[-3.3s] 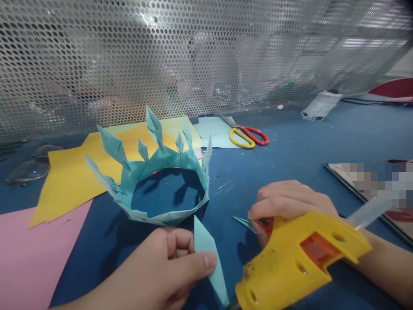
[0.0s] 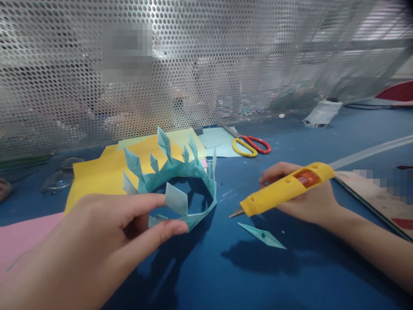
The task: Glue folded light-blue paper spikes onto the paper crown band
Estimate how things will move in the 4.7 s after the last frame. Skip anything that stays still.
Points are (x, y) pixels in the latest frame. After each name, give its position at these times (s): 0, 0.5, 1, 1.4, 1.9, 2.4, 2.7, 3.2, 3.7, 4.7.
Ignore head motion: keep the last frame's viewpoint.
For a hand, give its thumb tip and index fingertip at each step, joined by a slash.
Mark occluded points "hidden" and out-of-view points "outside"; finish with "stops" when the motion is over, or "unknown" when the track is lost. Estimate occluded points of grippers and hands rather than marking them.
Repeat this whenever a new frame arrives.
large light-blue paper spike: (177, 201) (184, 196) (178, 202) (179, 202) (176, 200) (177, 201) (175, 203) (173, 197) (171, 204) (173, 202)
left hand: (179, 223)/(145, 241) (175, 222)/(175, 220) (182, 216)/(184, 221) (184, 213)/(186, 222) (184, 215)/(181, 213) (179, 214)/(183, 211) (179, 215)/(185, 226) (180, 214)/(185, 219) (178, 217)/(184, 228) (176, 209)/(181, 207)

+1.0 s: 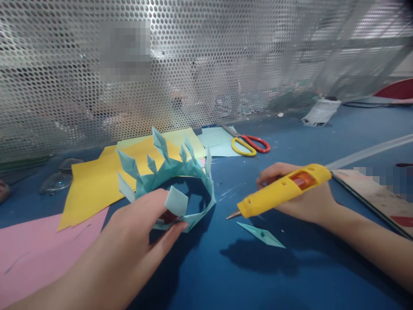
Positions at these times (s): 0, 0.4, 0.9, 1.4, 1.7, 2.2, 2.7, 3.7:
left hand: (181, 216)/(182, 221) (182, 214)/(184, 223) (183, 215)/(179, 214) (177, 215)/(182, 211) (178, 215)/(184, 226) (178, 214)/(183, 219) (177, 217)/(183, 228) (174, 209)/(180, 208)

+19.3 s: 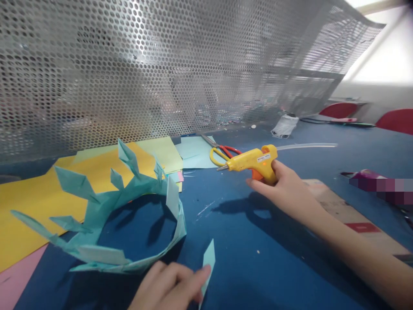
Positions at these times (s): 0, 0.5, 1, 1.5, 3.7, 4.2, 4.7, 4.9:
yellow hot glue gun: (256, 161) (253, 192) (253, 253) (255, 259) (265, 263) (260, 256) (246, 169) (243, 174)
small light-blue paper spike: hidden (209, 270) (208, 271) (207, 271) (208, 269) (205, 271) (210, 247) (209, 259)
right hand: (249, 179)/(257, 176) (240, 204)/(248, 201) (233, 234)/(243, 234) (237, 229)/(239, 236) (240, 227)/(244, 237) (239, 224)/(244, 234) (246, 171)/(252, 167) (244, 172)/(247, 166)

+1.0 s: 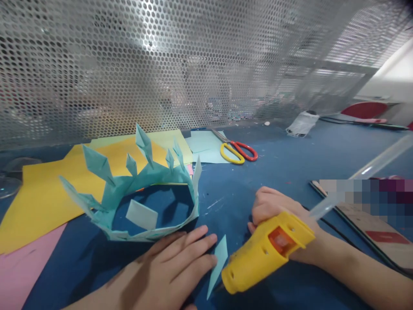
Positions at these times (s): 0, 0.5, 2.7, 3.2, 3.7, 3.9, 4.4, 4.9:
yellow hot glue gun: (268, 251) (269, 257) (281, 262) (276, 254) (259, 166) (255, 171) (277, 174) (277, 174)
small light-blue paper spike: (218, 263) (218, 263) (219, 261) (215, 263) (220, 240) (220, 252) (217, 300) (224, 279)
left hand: (181, 297)/(216, 263) (200, 296)/(217, 257) outside/(223, 260) (179, 302)/(218, 264) (210, 288)/(224, 254) (226, 276)/(233, 245) (224, 294)/(215, 270) (236, 305)/(223, 270)
right hand: (246, 229)/(258, 230) (250, 225)/(253, 233) (254, 223)/(258, 233) (253, 221)/(259, 231) (259, 168)/(265, 164) (256, 169)/(260, 163) (241, 198)/(240, 185) (245, 196)/(243, 179)

